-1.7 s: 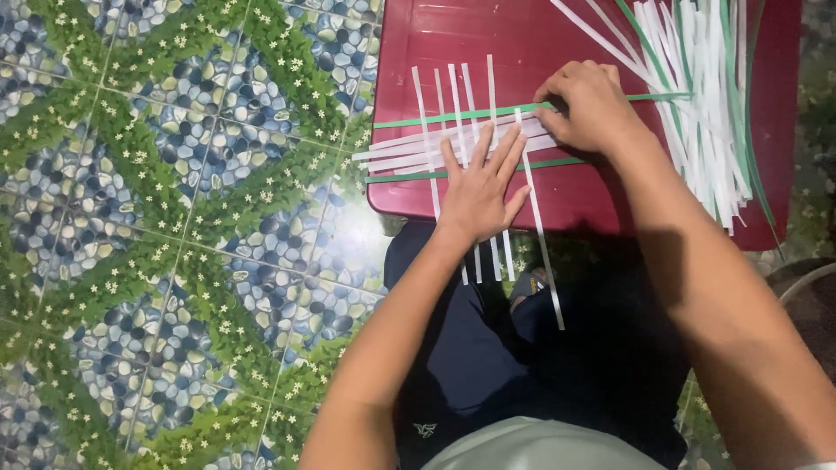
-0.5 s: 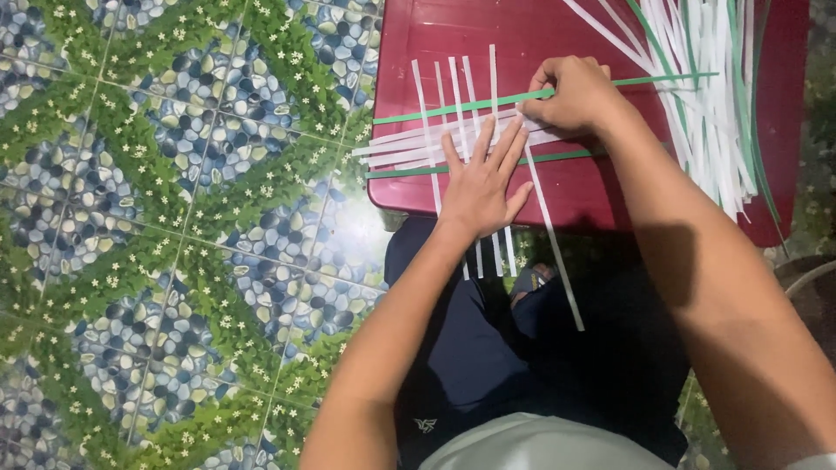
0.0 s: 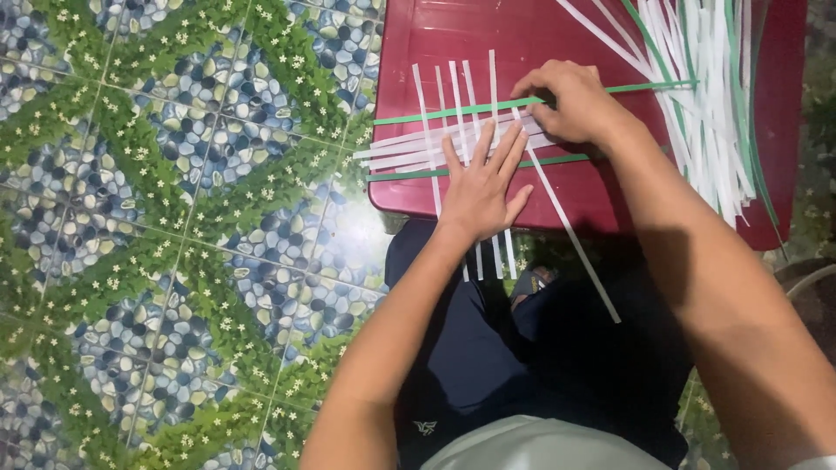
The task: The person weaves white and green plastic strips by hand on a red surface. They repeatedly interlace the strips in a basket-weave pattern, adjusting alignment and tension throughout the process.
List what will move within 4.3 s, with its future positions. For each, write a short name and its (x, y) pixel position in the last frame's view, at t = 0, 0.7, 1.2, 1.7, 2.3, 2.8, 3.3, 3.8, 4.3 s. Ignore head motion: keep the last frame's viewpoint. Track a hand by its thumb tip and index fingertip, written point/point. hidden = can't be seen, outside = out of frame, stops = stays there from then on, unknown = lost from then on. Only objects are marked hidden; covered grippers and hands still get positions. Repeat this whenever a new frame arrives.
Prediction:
white plastic strip: (562, 217) (562, 217) (561, 208) (563, 205) (547, 198) (531, 178) stops
green plastic strip: (533, 101) (537, 97) (537, 97) (537, 97) (528, 80) (525, 81) (524, 81) (524, 81) (517, 90)
left hand: (532, 184)/(525, 132) (530, 182)/(522, 128) (492, 87)/(474, 30) (472, 109)/(481, 69) (480, 111)/(492, 79) (474, 114)/(492, 85) (475, 114)/(491, 85) (490, 147)/(485, 63) (478, 183)/(442, 103)
right hand: (533, 108)/(515, 95) (557, 149)/(557, 127) (558, 210)/(558, 191) (559, 206)/(556, 187) (543, 197)/(541, 184) (524, 177)/(528, 163) (522, 175)/(533, 158) (536, 158)/(528, 101) (533, 163)/(518, 84)

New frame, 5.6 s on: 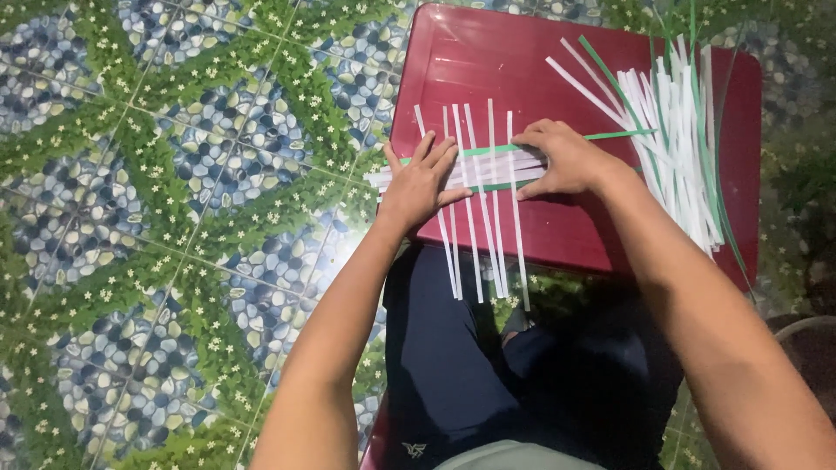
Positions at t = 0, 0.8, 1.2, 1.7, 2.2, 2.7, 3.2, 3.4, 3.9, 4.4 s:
left hand: (472, 191)/(459, 149) (472, 192)/(458, 149) (472, 192)/(457, 148) (469, 183)/(458, 143) (462, 176)/(467, 143) stops
right hand: (522, 202)/(517, 143) (510, 200)/(502, 148) (508, 199)/(500, 145) (511, 199)/(505, 145) (508, 198)/(500, 150) (504, 198)/(501, 148) (488, 208)/(491, 139) (491, 210)/(488, 141) (492, 210)/(485, 142) (494, 194)/(491, 153)

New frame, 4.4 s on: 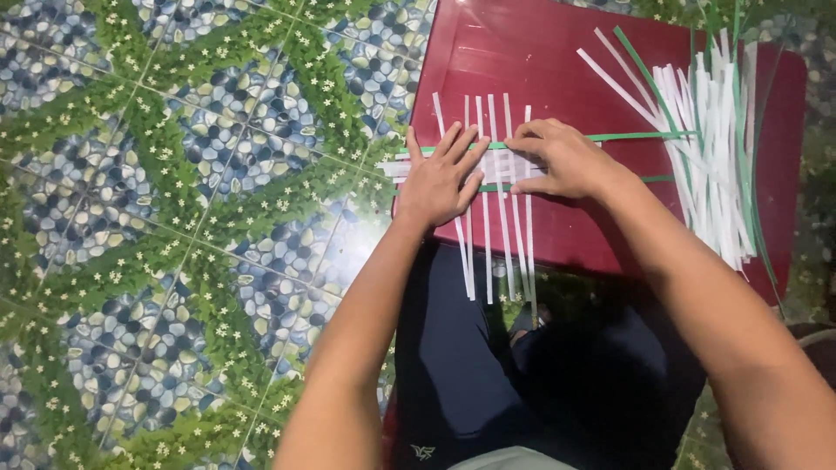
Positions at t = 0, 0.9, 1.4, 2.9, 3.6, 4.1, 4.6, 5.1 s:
white plastic strip: (529, 215) (531, 209) (531, 208) (529, 198) stops
right hand: (515, 194)/(513, 149) (514, 193)/(510, 143) (531, 207)/(528, 139) (526, 192)/(524, 130) (526, 187)/(523, 122) (534, 185)/(533, 125) (530, 182)/(526, 136) (534, 186)/(523, 136)

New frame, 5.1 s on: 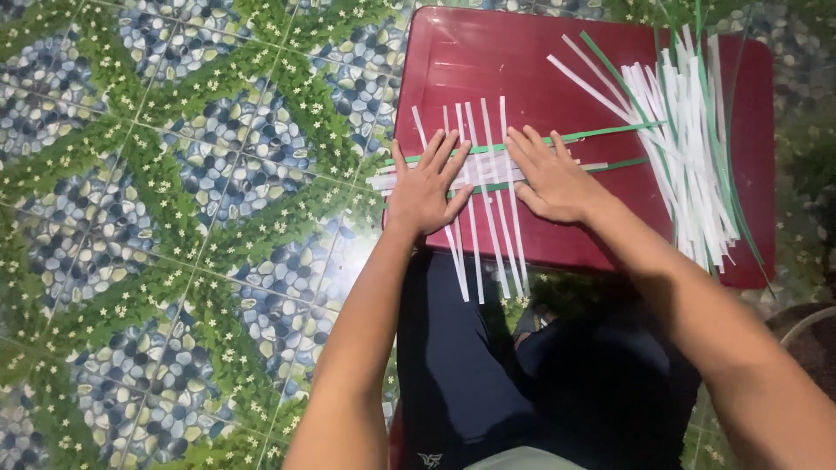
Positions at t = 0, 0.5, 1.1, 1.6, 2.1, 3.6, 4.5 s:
white plastic strip: hidden hidden hidden hidden hidden outside (726, 333)
left hand: (472, 187)/(471, 143) (473, 187)/(471, 146) (470, 183)/(472, 142) (448, 233)/(450, 199) (426, 328)/(437, 310) (434, 345)/(442, 322) (517, 176)/(530, 141)
right hand: (518, 189)/(503, 142) (520, 190)/(507, 142) (579, 262)/(596, 220) (706, 275)/(721, 262) (714, 259)/(702, 260) outside (808, 259)/(807, 235)

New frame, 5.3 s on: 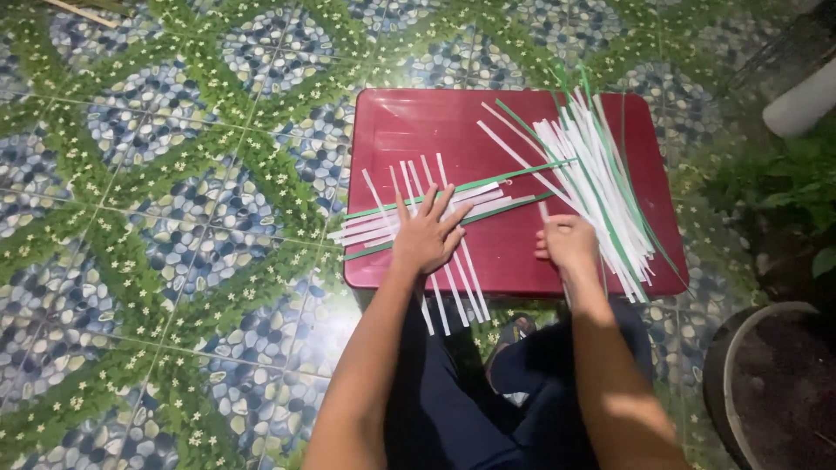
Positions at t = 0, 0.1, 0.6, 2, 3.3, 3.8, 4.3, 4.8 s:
white plastic strip: (562, 268) (568, 284) (570, 271) (529, 324) (526, 297) (528, 293) (521, 294) (513, 294)
right hand: (549, 226)/(547, 222) (547, 217)/(558, 203) (534, 217)/(540, 206) (494, 242)/(496, 239) (509, 217)/(513, 220) (503, 224)/(505, 220) (502, 234)/(502, 220) (493, 239)/(502, 226)

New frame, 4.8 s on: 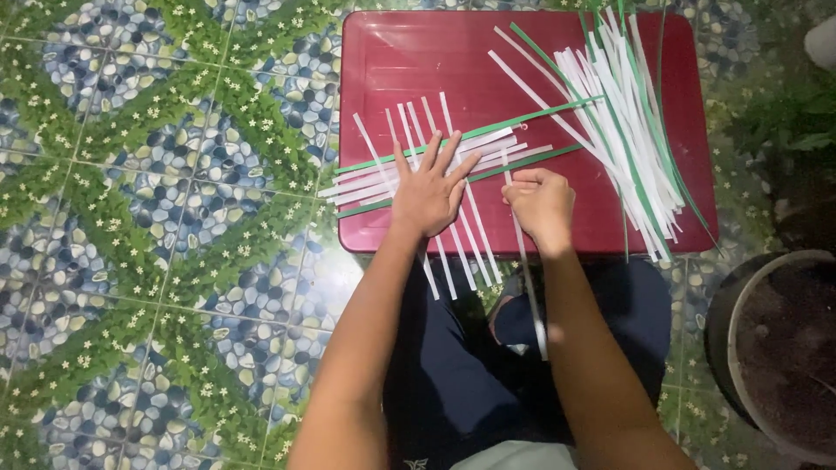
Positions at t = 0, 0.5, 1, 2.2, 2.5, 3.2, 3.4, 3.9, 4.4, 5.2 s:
white plastic strip: (524, 256) (525, 251) (529, 251) (532, 247) (534, 245) (517, 255) (510, 262) (506, 252) stops
left hand: (464, 181)/(481, 155) (464, 181)/(477, 152) (465, 180)/(464, 141) (468, 183)/(480, 154) stops
right hand: (503, 195)/(513, 180) (512, 193)/(510, 180) (508, 191)/(507, 178) (510, 192)/(511, 180) (513, 190)/(512, 180) (489, 190)/(487, 182) (488, 192)/(485, 186) (517, 150)/(522, 140) (520, 140)/(520, 136) (512, 143)/(517, 127)

